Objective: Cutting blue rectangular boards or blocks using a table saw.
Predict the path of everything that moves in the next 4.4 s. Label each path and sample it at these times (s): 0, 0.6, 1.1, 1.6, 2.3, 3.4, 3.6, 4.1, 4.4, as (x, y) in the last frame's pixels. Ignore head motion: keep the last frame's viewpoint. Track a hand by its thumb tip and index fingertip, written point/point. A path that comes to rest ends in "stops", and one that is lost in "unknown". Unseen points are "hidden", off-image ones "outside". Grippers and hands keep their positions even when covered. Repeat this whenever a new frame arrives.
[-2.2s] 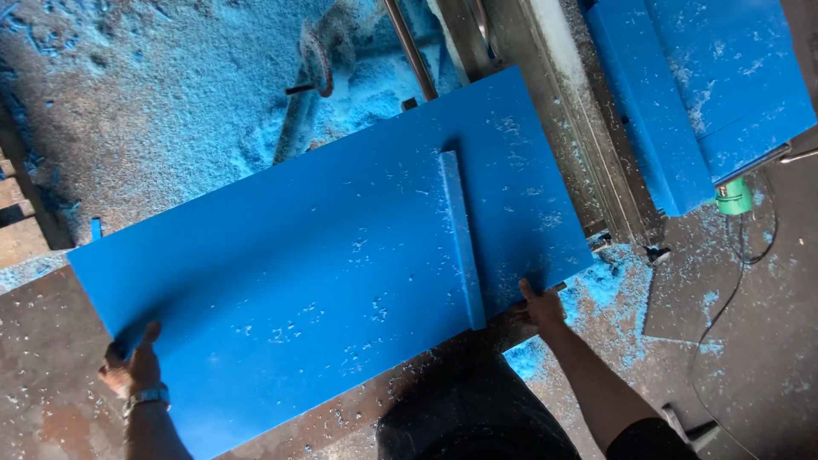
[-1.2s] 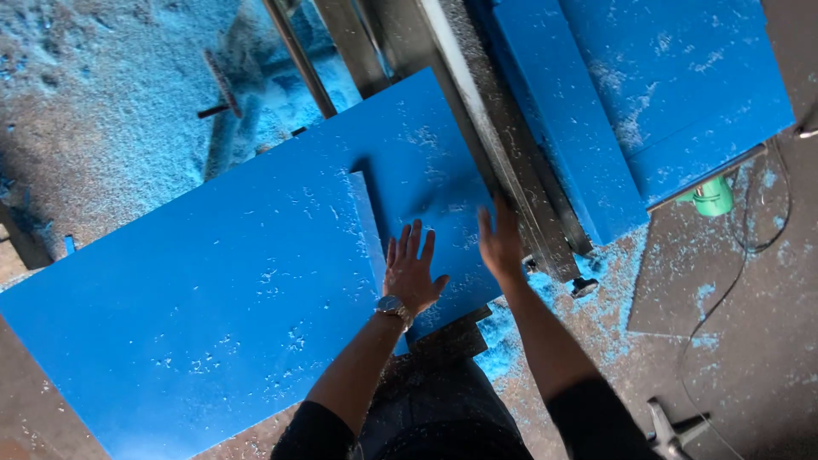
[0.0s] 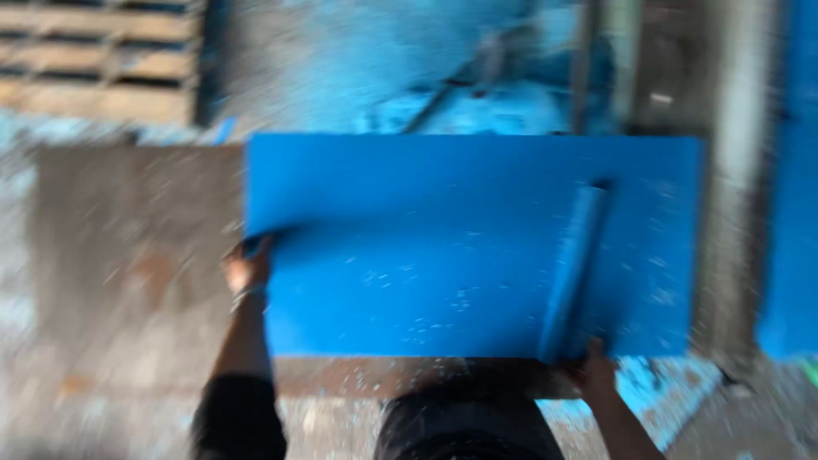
large blue board: (473, 245) (436, 243) (439, 245) (458, 236) (458, 225) stops
narrow blue push stick: (573, 272) (573, 272) (573, 272) (575, 259) (657, 431) (672, 436) (671, 433) stops
rusty metal sliding saw table: (160, 268) (160, 268) (160, 268) (160, 268) (160, 268) (273, 317) (273, 314) stops
left hand: (273, 239)/(252, 241) (266, 224)/(254, 231) (269, 225)/(254, 230) (491, 327)/(482, 275) (498, 332)/(486, 279) (487, 333)/(486, 280) (486, 332)/(486, 279) stops
right hand: (603, 341)/(587, 360) (595, 340)/(586, 352) (589, 340)/(585, 350) (536, 323)/(565, 318) outside outside outside stops

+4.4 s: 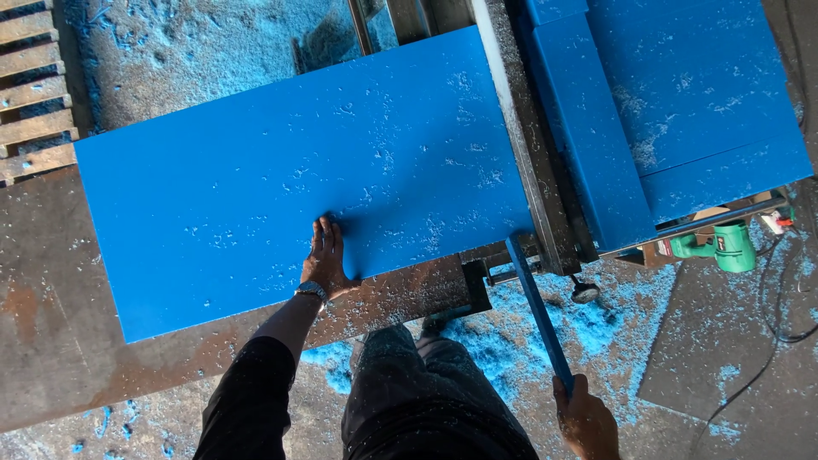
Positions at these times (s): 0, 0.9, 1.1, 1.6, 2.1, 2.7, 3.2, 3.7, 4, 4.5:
large blue board: (307, 183) (299, 170) (293, 167) (295, 152) (303, 150) (306, 144) (308, 138) (292, 149) (285, 141) (283, 147)
narrow blue push stick: (539, 317) (536, 300) (534, 290) (538, 275) (545, 272) (544, 267) (544, 266) (531, 222) (524, 204) (422, 199)
blue rectangular strip: hidden hidden hidden hidden hidden hidden (485, 91) (475, 80) (473, 73) (478, 80)
rusty metal sliding saw table: (54, 309) (63, 301) (60, 304) (72, 297) (96, 283) (96, 256) (105, 253) (114, 233) (92, 210) (64, 147)
left hand: (361, 282)/(335, 225) (355, 271)/(327, 212) (350, 265)/(322, 205) (355, 257)/(326, 194) (360, 257)/(333, 192) (365, 250)/(333, 188) (365, 245)/(334, 187) (363, 241)/(336, 183) (360, 238)/(332, 180) (365, 232)/(331, 182)
right hand: (555, 388)/(569, 396) (552, 370)/(565, 378) (550, 362)/(564, 369) (555, 350)/(570, 358) (562, 348)/(578, 349) (559, 344)/(573, 352) (557, 339)/(574, 346) (539, 289)/(559, 299) (536, 279)/(557, 294) (426, 292)/(426, 298)

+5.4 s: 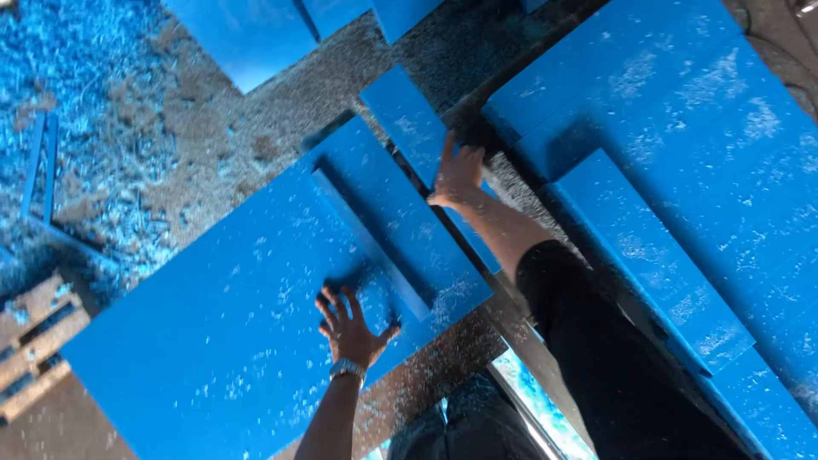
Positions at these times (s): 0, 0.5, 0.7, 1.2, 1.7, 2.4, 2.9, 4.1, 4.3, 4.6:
large blue board: (281, 326) (268, 329) (260, 320) (258, 292) (250, 299) (250, 291) (271, 289) (306, 321) (291, 333) (293, 364)
narrow blue push stick: (372, 244) (372, 244) (372, 244) (372, 244) (372, 244) (372, 244) (372, 244) (400, 300) (391, 319) (407, 331)
blue rectangular strip: (441, 166) (429, 131) (511, 122) (691, 212) (664, 218) (705, 230) (719, 367) stops
rusty metal sliding saw table: (64, 432) (64, 432) hidden hidden hidden hidden outside outside outside outside
left hand: (398, 330)/(345, 289) (393, 326)/(337, 291) (391, 318)/(337, 282) (376, 305)/(323, 270) (363, 305)/(312, 275) (363, 300)/(315, 271) (387, 301)/(345, 280) (293, 241)/(257, 210) (279, 252)/(242, 221) (279, 272)/(241, 246)
right hand: (431, 191)/(452, 134) (408, 151)/(446, 94) (496, 161)/(526, 83) (660, 227)/(699, 163) (638, 232)/(652, 188) (585, 261)/(612, 193) (458, 312)/(460, 276) (418, 386)/(428, 410) (405, 402)/(427, 426) (452, 419)/(446, 411)

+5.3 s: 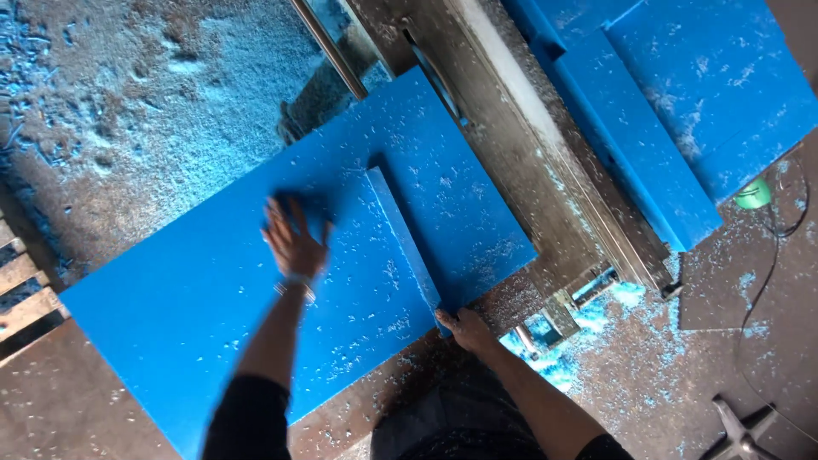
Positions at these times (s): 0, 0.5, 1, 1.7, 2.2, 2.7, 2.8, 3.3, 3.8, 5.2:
large blue board: (304, 279) (284, 290) (273, 286) (343, 249) (285, 295) (299, 288) (301, 284) (308, 279) (308, 276) (316, 265)
narrow blue push stick: (409, 252) (389, 267) (389, 267) (389, 267) (389, 267) (389, 267) (389, 267) (389, 267) (389, 267) (576, 350)
rusty metal sliding saw table: (64, 409) (63, 417) (89, 439) (89, 420) stops
left hand: (329, 221)/(292, 199) (401, 289)/(358, 274) (390, 278)/(346, 265) (205, 376)/(187, 371) (131, 375)/(95, 393) (146, 375)/(120, 391) (150, 374)/(127, 387) (162, 364)/(149, 382) (160, 357)/(152, 379) (396, 348)/(355, 309)
right hand: (454, 322)/(434, 314) (459, 216)/(478, 212) (516, 250)/(533, 234) (471, 271)/(505, 300) (474, 281)/(493, 298) (475, 278)/(502, 301) (480, 274)/(499, 302) (487, 264)/(507, 291) (488, 260)/(513, 288) (589, 391)/(598, 385)

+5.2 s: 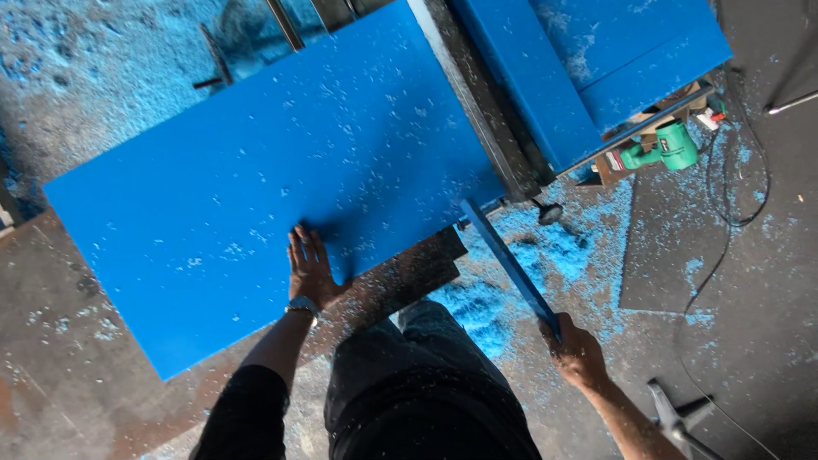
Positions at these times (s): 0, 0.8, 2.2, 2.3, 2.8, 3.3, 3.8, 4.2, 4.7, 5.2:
large blue board: (279, 185) (280, 190) (285, 188) (285, 188) (281, 186) (280, 182) (280, 175) (281, 170) (276, 161) (272, 156)
narrow blue push stick: (514, 271) (540, 271) (536, 267) (536, 268) (535, 264) (534, 260) (530, 257) (531, 252) (528, 246) (527, 238)
rusty metal sliding saw table: (64, 358) (64, 358) (36, 378) (36, 379) (40, 374) (44, 370) (47, 368) (69, 356) (65, 358) (63, 345)
left hand: (353, 280)/(314, 233) (354, 279)/(314, 234) (352, 277)/(311, 233) (351, 275)/(312, 233) (351, 275)/(312, 230) (351, 271)/(311, 227) (349, 269)/(309, 225) (351, 270)/(310, 220) (345, 261)/(303, 214) (342, 255)/(300, 206)
right hand: (535, 331)/(544, 328) (567, 326)/(581, 336) (560, 326)/(576, 335) (561, 327)/(576, 334) (560, 321)/(575, 330) (557, 317)/(573, 324) (553, 314)/(569, 321) (554, 312)/(570, 318) (550, 304)/(565, 308) (549, 293)/(564, 295)

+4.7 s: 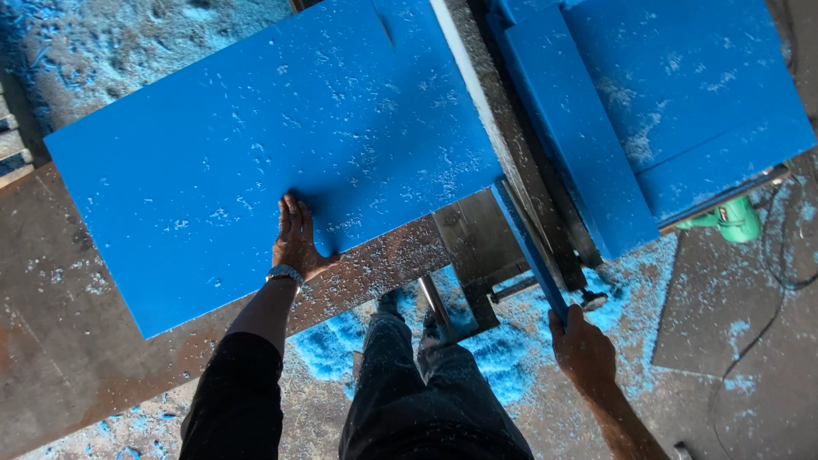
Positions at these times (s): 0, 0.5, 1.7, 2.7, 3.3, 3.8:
large blue board: (277, 147) (275, 141) (282, 146) (261, 160) (268, 168) (275, 181)
narrow blue push stick: (532, 256) (531, 247) (529, 250) (525, 202) (377, 167) (364, 163)
blue rectangular strip: hidden hidden (434, 83) (434, 49) (454, 62) (460, 70)
rusty metal sliding saw table: (51, 326) (51, 312) (30, 309) (65, 297) (58, 258) (62, 218)
left hand: (340, 255)/(300, 203) (338, 248)/(298, 194) (342, 257)/(301, 199) (338, 256)/(300, 201) (378, 188)/(346, 154) (390, 203)/(373, 140)
right hand: (551, 321)/(568, 326) (550, 308)/(567, 312) (555, 313)/(571, 318) (541, 262)/(565, 271) (409, 218)/(428, 201) (465, 101)/(473, 67)

